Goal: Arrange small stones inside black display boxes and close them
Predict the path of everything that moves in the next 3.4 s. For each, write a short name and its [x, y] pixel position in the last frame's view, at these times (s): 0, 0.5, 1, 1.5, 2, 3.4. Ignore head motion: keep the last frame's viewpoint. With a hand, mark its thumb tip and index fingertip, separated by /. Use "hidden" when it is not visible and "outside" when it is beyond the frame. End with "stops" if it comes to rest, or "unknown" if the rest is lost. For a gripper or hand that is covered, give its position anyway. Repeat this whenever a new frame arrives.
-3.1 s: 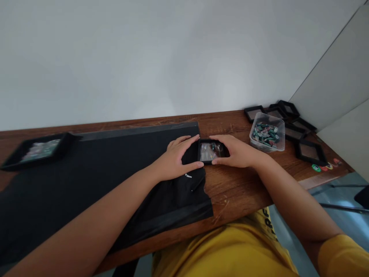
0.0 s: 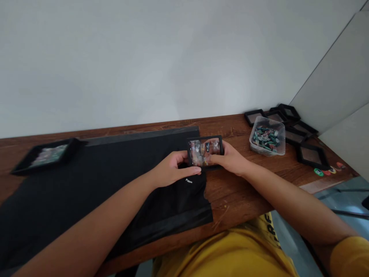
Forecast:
right hand: [204, 160]/[204, 147] [206, 159]/[206, 147] [208, 154]/[208, 152] [207, 152]/[207, 152] stops

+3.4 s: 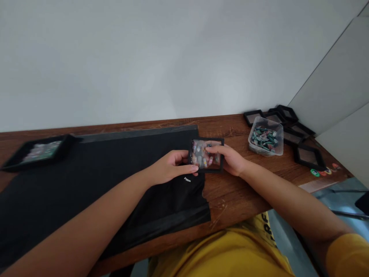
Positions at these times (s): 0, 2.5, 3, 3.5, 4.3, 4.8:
black display box filled with stones: [206, 154] hidden [7, 147] stops
empty black hinged display box: [308, 156] [308, 156] [308, 156] [299, 154] [345, 166] [206, 145]

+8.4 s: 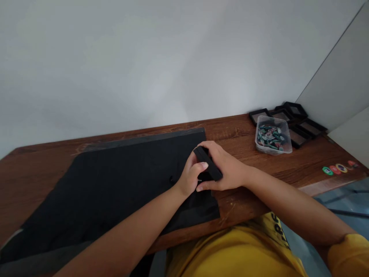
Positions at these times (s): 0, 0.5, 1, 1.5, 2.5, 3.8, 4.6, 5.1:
empty black hinged display box: [208, 164] [209, 163] [209, 163] [214, 158] [232, 169] [226, 169] [212, 159] [212, 149]
left hand: [208, 161]/[209, 152] [209, 163]/[202, 148] [207, 166]/[205, 148] [207, 171]/[209, 142] [223, 189]/[220, 154] [220, 171]/[221, 178] [206, 157]/[206, 163] [202, 152]/[199, 142]
right hand: [197, 194]/[194, 150] [200, 198]/[195, 150] [211, 204]/[197, 151] [237, 145]/[209, 137] [255, 115]/[204, 125] [244, 121]/[208, 140] [209, 156]/[210, 145] [212, 145]/[212, 140]

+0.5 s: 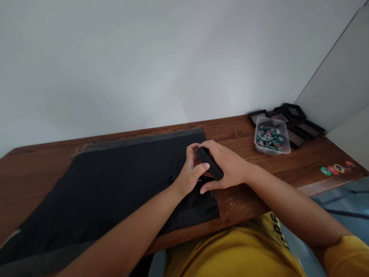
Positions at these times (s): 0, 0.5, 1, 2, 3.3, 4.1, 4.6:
empty black hinged display box: [209, 163] [208, 163] [213, 158] [231, 169] [225, 169] [212, 159] [211, 150]
left hand: [209, 163]/[201, 148] [206, 167]/[205, 149] [206, 171]/[208, 142] [223, 189]/[220, 154] [220, 171]/[220, 178] [206, 157]/[205, 164] [201, 153]/[199, 142]
right hand: [200, 198]/[195, 150] [210, 204]/[197, 151] [236, 146]/[209, 138] [254, 116]/[204, 126] [242, 121]/[207, 141] [208, 156]/[209, 146] [212, 145]/[212, 140]

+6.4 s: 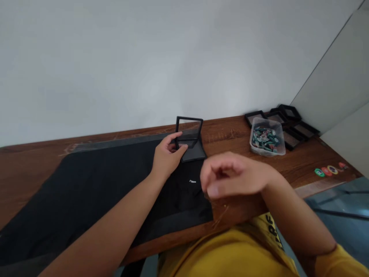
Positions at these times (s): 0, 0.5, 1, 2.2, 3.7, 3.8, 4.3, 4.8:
left hand: [187, 143]/[183, 132] [187, 146]/[185, 135] [187, 146]/[186, 135] [194, 149]/[189, 136] [206, 155]/[207, 150] [206, 156]/[207, 151] [207, 158]/[206, 155] [204, 155]/[202, 151]

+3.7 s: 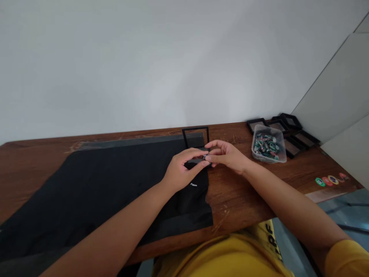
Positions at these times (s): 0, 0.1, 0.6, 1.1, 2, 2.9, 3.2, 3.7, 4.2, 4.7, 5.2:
small pink stone: hidden hidden hidden [204, 158] [199, 186] stops
left hand: [208, 160]/[210, 155] [208, 161]/[209, 156] [210, 163]/[208, 159] [206, 160]/[204, 156] [194, 156]/[196, 153] [184, 165]/[180, 164] [184, 164]/[181, 163] [183, 168]/[181, 163] [183, 174]/[185, 169] [181, 171]/[176, 169] [189, 156]/[187, 159]
right hand: [204, 160]/[206, 148] [204, 161]/[206, 149] [205, 163]/[206, 151] [206, 158]/[208, 148] [209, 150]/[208, 147] [206, 155]/[207, 150] stops

